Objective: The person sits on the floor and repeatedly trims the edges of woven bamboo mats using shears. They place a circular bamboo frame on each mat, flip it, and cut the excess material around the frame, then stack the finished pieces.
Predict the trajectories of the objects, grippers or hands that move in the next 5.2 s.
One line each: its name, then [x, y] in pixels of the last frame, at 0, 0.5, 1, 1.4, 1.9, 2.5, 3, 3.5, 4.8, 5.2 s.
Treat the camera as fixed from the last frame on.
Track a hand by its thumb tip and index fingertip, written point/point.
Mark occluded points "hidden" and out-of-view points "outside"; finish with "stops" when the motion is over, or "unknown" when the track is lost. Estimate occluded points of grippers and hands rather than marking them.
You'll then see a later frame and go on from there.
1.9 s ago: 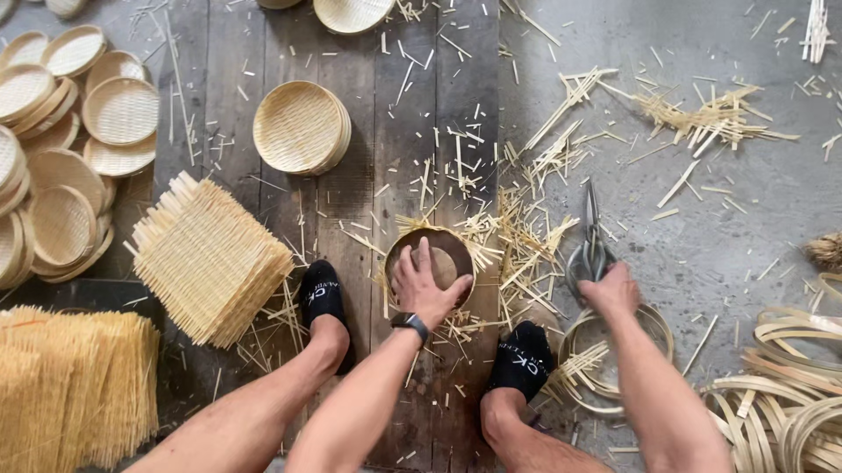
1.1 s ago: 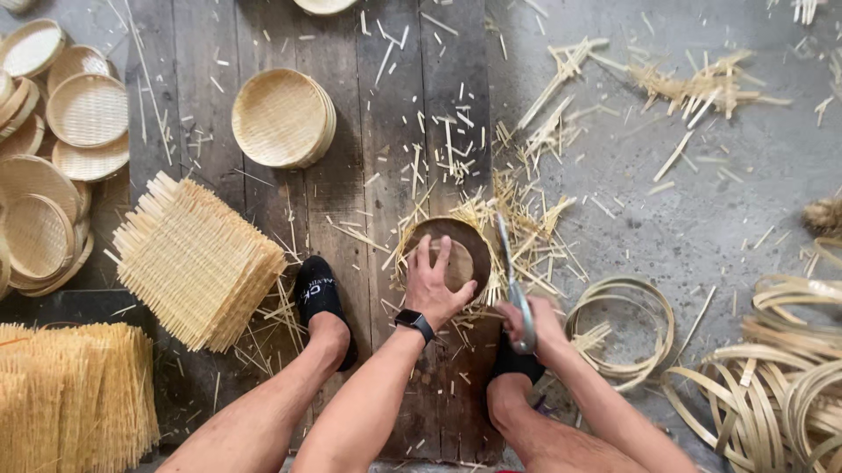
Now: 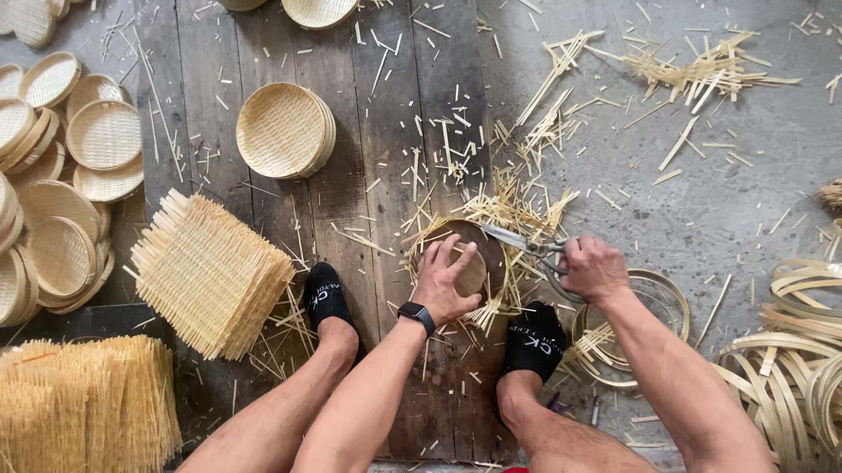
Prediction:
large metal shears: [533, 247] [531, 245] [523, 240] [530, 244] [527, 241] [516, 241] stops
left hand: [477, 300]/[475, 246] [484, 290]/[460, 237] [479, 295]/[477, 241] [460, 300]/[486, 251] [481, 278]/[441, 232] [464, 293]/[461, 231] [478, 288]/[463, 228] [485, 283]/[457, 230] [474, 311]/[492, 259] [479, 305]/[493, 262]
right hand: [564, 253]/[573, 251] [546, 253]/[571, 245] [541, 257]/[561, 237] [547, 256]/[570, 240] [540, 254]/[566, 239] [542, 250]/[558, 242] [548, 249]/[559, 244] [557, 248]/[560, 242] [558, 256]/[565, 248] [540, 265]/[559, 243]

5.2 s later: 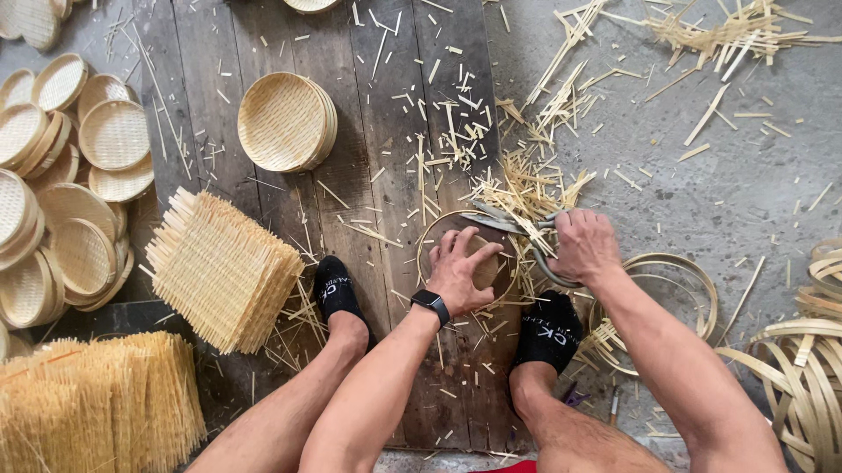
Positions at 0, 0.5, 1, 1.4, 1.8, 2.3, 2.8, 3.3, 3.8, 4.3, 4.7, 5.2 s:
large metal shears: [529, 231] [615, 185] [614, 176] stops
round wooden mold with knob: [468, 260] [476, 270] [478, 279] [474, 274] [475, 269] [476, 259] [492, 242] [536, 284] stops
round woven bamboo tray with rim: [467, 260] [476, 270] [478, 278] [474, 274] [475, 272] [475, 259] [481, 233] [434, 236] [457, 225] [450, 202] [276, 100] [283, 103]
left hand: [487, 295]/[499, 250] [469, 232]/[447, 213] [473, 227]/[466, 222] [431, 252]/[428, 253] [432, 261]/[429, 260] [461, 288]/[462, 288] [470, 256]/[467, 228] [414, 222]/[398, 217] [501, 267]/[494, 243] [438, 250]/[452, 236] [312, 148]/[318, 139] [315, 151]/[324, 143]
right hand: [550, 251]/[570, 228] [560, 234]/[571, 225] [513, 255]/[517, 257] [518, 269]/[520, 266] [521, 258]/[518, 260] [513, 273]/[518, 288] [476, 268]/[511, 219] [577, 290]/[540, 268] [575, 290]/[544, 278] [588, 280]/[554, 270] [593, 279]/[558, 269] [597, 281]/[560, 268]

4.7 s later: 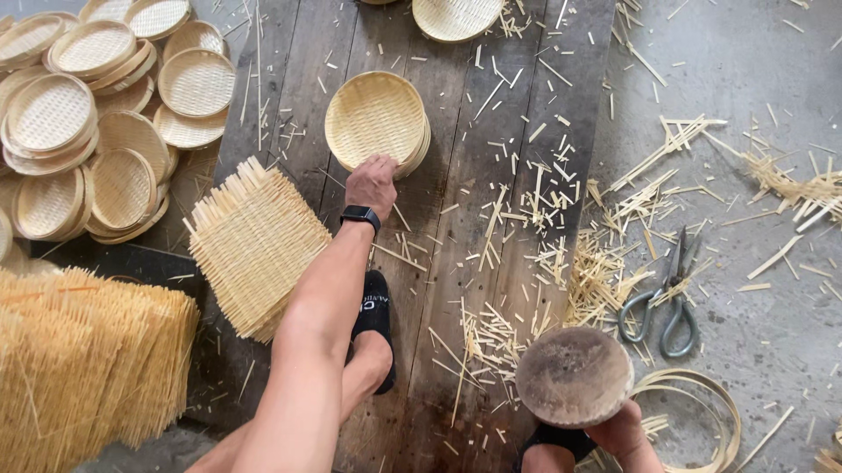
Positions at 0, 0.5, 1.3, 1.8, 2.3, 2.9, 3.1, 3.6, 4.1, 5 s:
round wooden mold with knob: [574, 377] [573, 375] [537, 317] [507, 303] [507, 303] [507, 303] hidden hidden hidden hidden
woven bamboo mat: [255, 243] [255, 243] [262, 235] [258, 237] [262, 236] [443, 241] [503, 304] [509, 310] [511, 324] [517, 321]
bamboo hoop frame: [678, 427] [678, 427] [678, 427] [678, 427] [678, 427] [678, 427] [678, 427] [678, 427] [678, 427] [788, 392]
bamboo hoop frame: hidden hidden hidden hidden hidden hidden hidden [681, 438] [681, 438] [761, 379]
bamboo hoop frame: hidden hidden hidden hidden hidden hidden hidden [682, 450] [682, 450] [789, 387]
woven bamboo offcut strip: [653, 426] [653, 426] [653, 426] [653, 426] [653, 426] [653, 426] [653, 426] [653, 426] [653, 426] [722, 360]
left hand: [386, 172]/[394, 165] [385, 175]/[396, 170] [302, 293]/[278, 240] [276, 269]/[280, 270] [293, 271]/[271, 242] [429, 298]/[447, 289] [488, 362]/[513, 351] [451, 294]/[445, 286] [441, 303]/[430, 281] [393, 283]/[360, 260]
right hand: [615, 385]/[578, 362] [619, 390]/[581, 362] [595, 330]/[569, 326] [536, 347]/[523, 344] [539, 346]/[525, 341] [584, 323]/[560, 317] [559, 316]/[563, 308] [549, 324]/[561, 319] [692, 406]/[712, 400] [775, 423]/[800, 425]

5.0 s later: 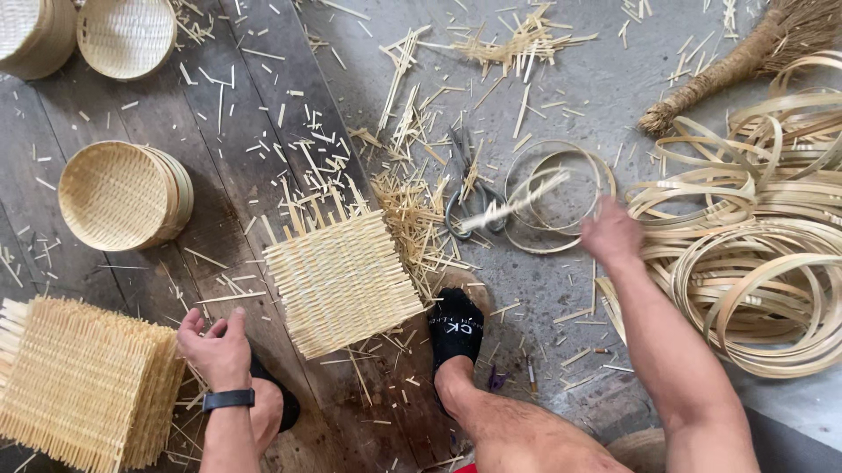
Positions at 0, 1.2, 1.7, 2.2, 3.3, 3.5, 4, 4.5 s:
bamboo hoop frame: [559, 194] [560, 205] [436, 206] [355, 391] [246, 284] [285, 328] [298, 328] [294, 295]
bamboo hoop frame: [553, 197] [554, 202] [547, 180] stops
woven bamboo offcut strip: [517, 201] [565, 34] stops
left hand: [240, 311]/[196, 312] [279, 305]/[247, 293] [433, 260]/[438, 237] [317, 271]/[359, 281] [204, 254]/[227, 250] [245, 254]/[253, 271] [272, 250]/[278, 269] [237, 254]/[263, 268]
right hand: [582, 221]/[598, 212] [536, 256]/[540, 243] [456, 227]/[456, 219] [360, 272]/[345, 254] [369, 181]/[351, 203] [365, 203]/[364, 230] [358, 215]/[366, 250] [373, 202]/[360, 226]

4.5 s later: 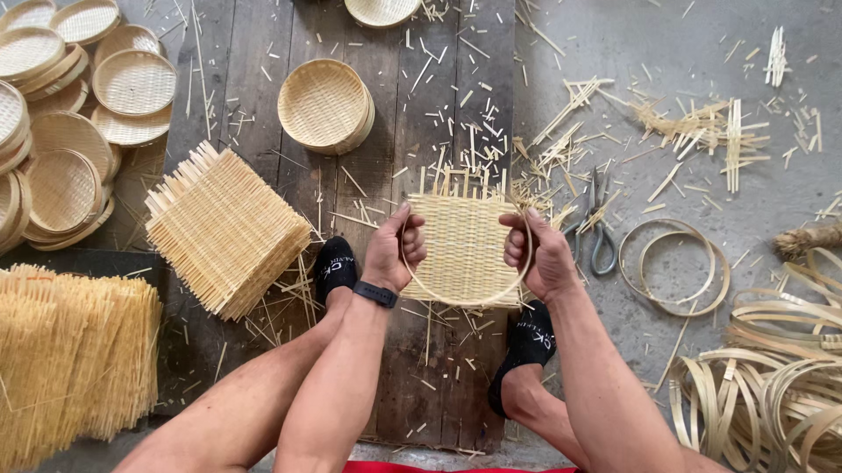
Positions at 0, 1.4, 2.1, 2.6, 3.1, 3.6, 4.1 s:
bamboo hoop frame: [466, 250] [454, 252] [459, 252] [456, 258] [471, 257] [459, 266] [467, 245]
left hand: [403, 201]/[416, 221] [410, 250]/[401, 243] [414, 251]/[405, 247] [426, 229]/[417, 227] [456, 214]/[460, 213] [453, 220]/[453, 223] [459, 235]/[456, 200]
right hand: [531, 210]/[507, 225] [497, 249]/[502, 235] [502, 252]/[508, 241] [459, 284]/[465, 229] [441, 299]/[438, 257] [472, 222]/[469, 221] [609, 254]/[616, 250]

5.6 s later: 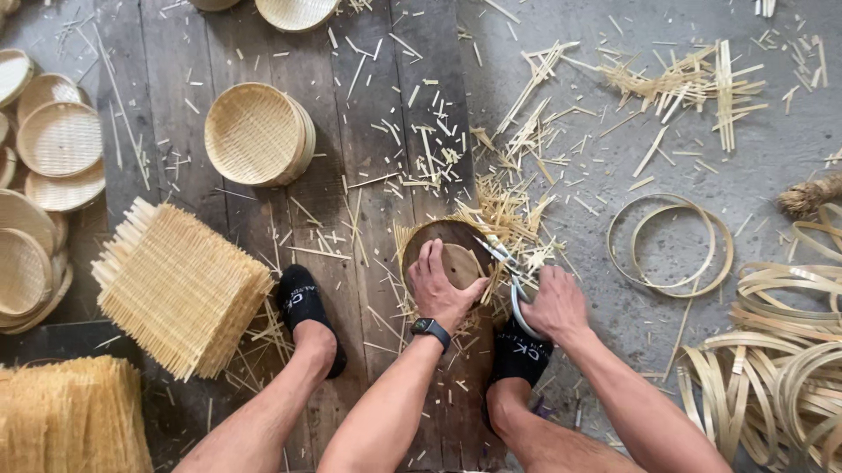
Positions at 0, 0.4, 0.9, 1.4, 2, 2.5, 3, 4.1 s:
large metal shears: [513, 269] [511, 251] [514, 248] [521, 250] [518, 248] [507, 247] [510, 248] [522, 245]
round wooden mold with knob: [450, 263] [450, 262] [453, 268] [453, 268] [451, 268] [449, 274] [445, 272] [439, 279]
woven bamboo mat: [446, 261] [447, 262] [451, 268] [451, 269] [450, 270] [449, 274] [445, 274] [438, 279]
bamboo hoop frame: [446, 261] [447, 262] [451, 268] [451, 269] [450, 270] [449, 274] [445, 274] [438, 279]
left hand: [483, 281]/[437, 238] [482, 286]/[441, 238] [471, 302]/[457, 241] [469, 298]/[474, 254] [475, 299]/[462, 244] [454, 313]/[473, 259] [468, 298]/[449, 240] [469, 305]/[437, 250]
right hand: [517, 295]/[548, 285] [536, 269]/[553, 255] [539, 262]/[548, 251] [545, 259]/[553, 249] [541, 261]/[554, 247] [534, 261]/[546, 245] [533, 259]/[546, 248] [538, 259]/[553, 251]

